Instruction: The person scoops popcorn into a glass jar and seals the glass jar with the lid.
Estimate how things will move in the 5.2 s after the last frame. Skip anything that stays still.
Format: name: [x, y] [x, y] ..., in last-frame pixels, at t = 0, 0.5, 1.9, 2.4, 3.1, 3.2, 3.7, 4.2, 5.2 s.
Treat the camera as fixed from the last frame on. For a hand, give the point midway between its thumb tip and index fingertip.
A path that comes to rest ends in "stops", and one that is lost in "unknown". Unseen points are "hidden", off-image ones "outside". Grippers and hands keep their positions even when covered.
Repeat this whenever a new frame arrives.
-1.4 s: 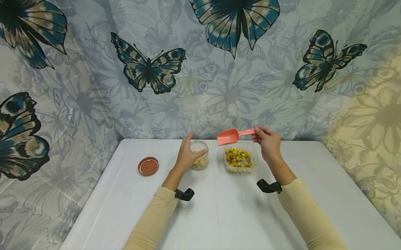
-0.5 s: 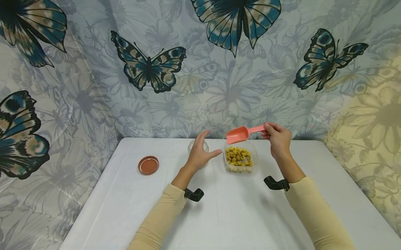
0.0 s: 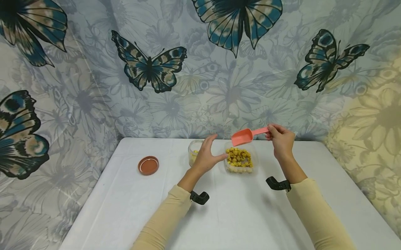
pink plastic scoop: [244, 136] [247, 138] [250, 144] [244, 147] [242, 156] [242, 155] [242, 155] [242, 154] [246, 153]
left hand: [228, 145] [233, 147] [235, 158] [236, 157] unknown
right hand: [274, 124] [276, 125] [263, 131] [262, 131] [264, 146] [266, 146] [264, 144] [266, 146] [273, 146]

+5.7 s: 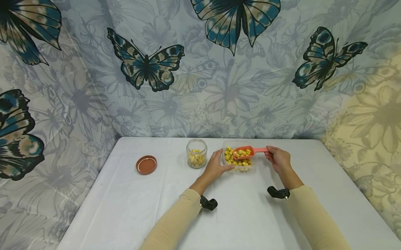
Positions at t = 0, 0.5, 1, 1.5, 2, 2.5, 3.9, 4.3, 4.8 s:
pink plastic scoop: [246, 152] [245, 151] [243, 149] [241, 146] [241, 142] [237, 139] [223, 136] [219, 137] [217, 138]
left hand: [234, 157] [234, 158] [231, 156] [231, 151] [230, 147] [226, 144] [208, 140] [206, 141] [203, 143]
right hand: [273, 146] [273, 145] [271, 142] [270, 139] [269, 135] [266, 132] [251, 128] [247, 129] [245, 129]

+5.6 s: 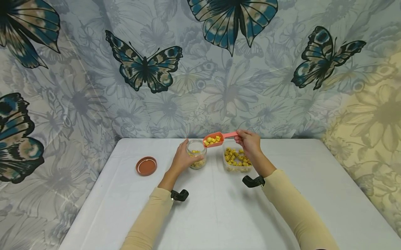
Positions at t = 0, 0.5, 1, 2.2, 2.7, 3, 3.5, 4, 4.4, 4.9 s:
pink plastic scoop: [216, 139] [216, 138] [214, 138] [210, 136] [211, 138] [211, 139] [212, 139] [215, 139] [219, 137] [226, 136]
left hand: [200, 147] [201, 149] [201, 149] [201, 149] [201, 149] [201, 149] [202, 149] [201, 148] [202, 145] [207, 140]
right hand: [243, 130] [243, 129] [239, 125] [231, 120] [235, 124] [237, 128] [240, 129] [243, 128] [247, 127] [254, 124]

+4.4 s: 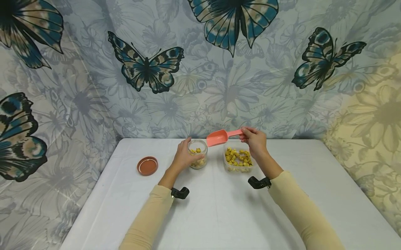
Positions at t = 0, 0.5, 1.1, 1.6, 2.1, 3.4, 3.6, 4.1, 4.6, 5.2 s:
pink plastic scoop: [220, 137] [226, 136] [233, 136] [241, 139] [244, 142] [251, 150] [251, 151] [251, 152] [248, 154] [246, 158]
left hand: [203, 145] [207, 140] [215, 140] [223, 144] [230, 149] [234, 158] stops
right hand: [248, 127] [255, 125] [262, 124] [270, 126] [273, 129] [263, 132] [257, 134] [257, 135] [255, 137] [269, 147]

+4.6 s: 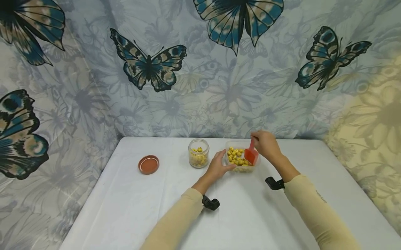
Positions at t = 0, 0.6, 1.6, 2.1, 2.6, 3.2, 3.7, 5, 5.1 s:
pink plastic scoop: [251, 153] [248, 158] [244, 157] [245, 156] [246, 156] [245, 156] [245, 157] [247, 153] [247, 153]
right hand: [257, 137] [271, 147] [268, 148] [272, 150] [274, 150] [273, 150] [274, 150] [275, 146] [275, 146]

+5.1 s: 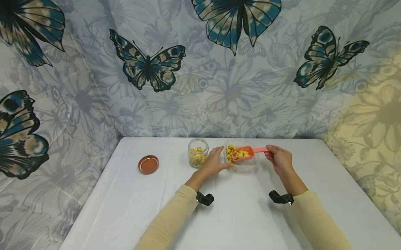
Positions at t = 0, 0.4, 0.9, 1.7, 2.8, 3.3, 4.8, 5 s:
pink plastic scoop: [246, 152] [246, 150] [245, 147] [241, 142] [226, 137] [220, 137] [217, 138] [217, 138]
left hand: [234, 155] [234, 153] [234, 148] [231, 142] [214, 140] [207, 141] [202, 148] [202, 148]
right hand: [274, 145] [274, 142] [273, 139] [270, 133] [255, 129] [248, 130] [245, 130] [245, 128]

